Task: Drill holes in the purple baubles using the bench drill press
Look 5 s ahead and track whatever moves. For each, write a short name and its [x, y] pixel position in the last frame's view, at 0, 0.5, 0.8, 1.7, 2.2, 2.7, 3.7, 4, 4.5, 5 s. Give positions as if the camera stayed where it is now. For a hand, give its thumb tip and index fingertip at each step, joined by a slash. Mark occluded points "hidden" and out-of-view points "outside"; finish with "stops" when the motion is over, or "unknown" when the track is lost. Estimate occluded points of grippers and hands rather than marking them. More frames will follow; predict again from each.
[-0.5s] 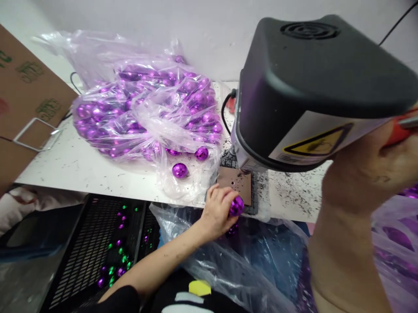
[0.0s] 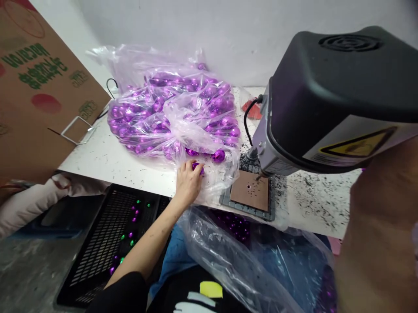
drill press feed lever with red grip: outside outside outside outside [369, 210] [353, 213] outside outside outside outside
shiny purple bauble: [197, 169] [232, 187] [240, 182] [254, 183] [254, 185] [253, 184] [252, 182] [244, 218] hidden hidden
shiny purple bauble: [219, 156] [219, 156] [219, 156] [219, 156] [219, 156] [219, 156] [219, 156] [219, 156] [220, 153] [233, 183]
left hand: [202, 175]/[206, 165] [228, 175]/[236, 177] [248, 185]/[242, 173] [258, 190]/[255, 178] [256, 190]/[255, 177] [256, 188]/[254, 177] [256, 188]/[251, 175] [250, 227]/[250, 203] [216, 161]/[225, 153] [231, 180]/[237, 171]
right hand: outside/[391, 119] outside/[380, 104] outside/[381, 107] outside/[388, 116] [333, 188]/[332, 197] [328, 191]/[318, 196] [398, 144]/[389, 156] outside/[398, 134] [412, 114]/[385, 129] unknown

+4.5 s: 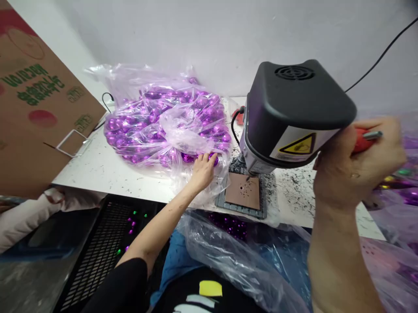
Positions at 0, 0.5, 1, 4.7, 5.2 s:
drill press feed lever with red grip: [362, 139] [361, 131] [359, 122] stops
shiny purple bauble: [213, 159] [226, 184] [238, 181] hidden hidden
shiny purple bauble: hidden hidden [206, 164] [212, 175] [235, 180]
left hand: [210, 167]/[218, 158] [223, 182]/[229, 174] [242, 186]/[237, 174] [214, 174]/[217, 167] [240, 182]/[235, 172]

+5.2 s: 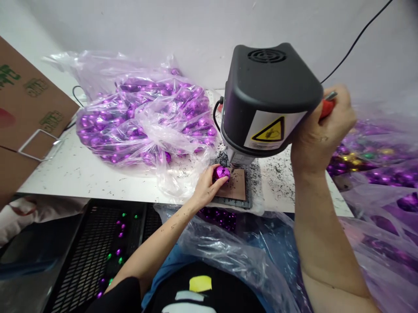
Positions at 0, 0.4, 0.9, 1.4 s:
drill press feed lever with red grip: [328, 108] [328, 109] [329, 110] [304, 184]
shiny purple bauble: [222, 174] [229, 177] [231, 178] [232, 178]
left hand: [225, 175]/[221, 166] [233, 183]/[228, 167] [237, 183]/[232, 171] [237, 183]/[232, 173]

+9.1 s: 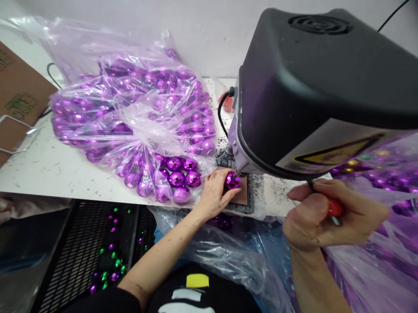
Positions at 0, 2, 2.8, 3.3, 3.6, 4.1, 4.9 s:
drill press feed lever with red grip: [332, 207] [402, 149] [402, 122] [402, 120] [402, 119] [405, 119] [407, 117]
shiny purple bauble: [193, 178] [195, 179] [218, 182] [226, 178] [234, 183] [226, 178] [232, 182]
left hand: [239, 188]/[234, 173] [200, 185]/[202, 175] [222, 184]/[219, 170] [229, 183]/[227, 169] [236, 190]/[234, 173] [230, 183]/[227, 169] [239, 188]/[233, 174]
right hand: [303, 189]/[304, 189] [409, 125]/[350, 128] [409, 93]/[347, 118] [414, 89]/[351, 115] outside/[350, 114] [412, 96]/[352, 117] outside/[351, 117]

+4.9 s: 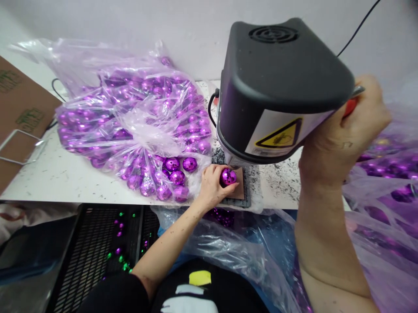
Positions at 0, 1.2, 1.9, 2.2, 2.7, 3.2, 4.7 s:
drill press feed lever with red grip: [351, 104] hidden hidden [315, 179] [331, 155] [357, 118] [355, 126]
shiny purple bauble: [228, 177] [228, 176] [228, 176] [228, 177] [219, 229] hidden hidden
shiny purple bauble: [189, 163] [189, 163] [189, 163] [189, 163] [189, 163] [191, 173] [229, 177]
left hand: [235, 183]/[229, 170] [234, 182]/[229, 171] [234, 181]/[229, 171] [234, 181]/[229, 170] [221, 208]/[218, 190] [200, 173]/[197, 165] [234, 183]/[230, 170]

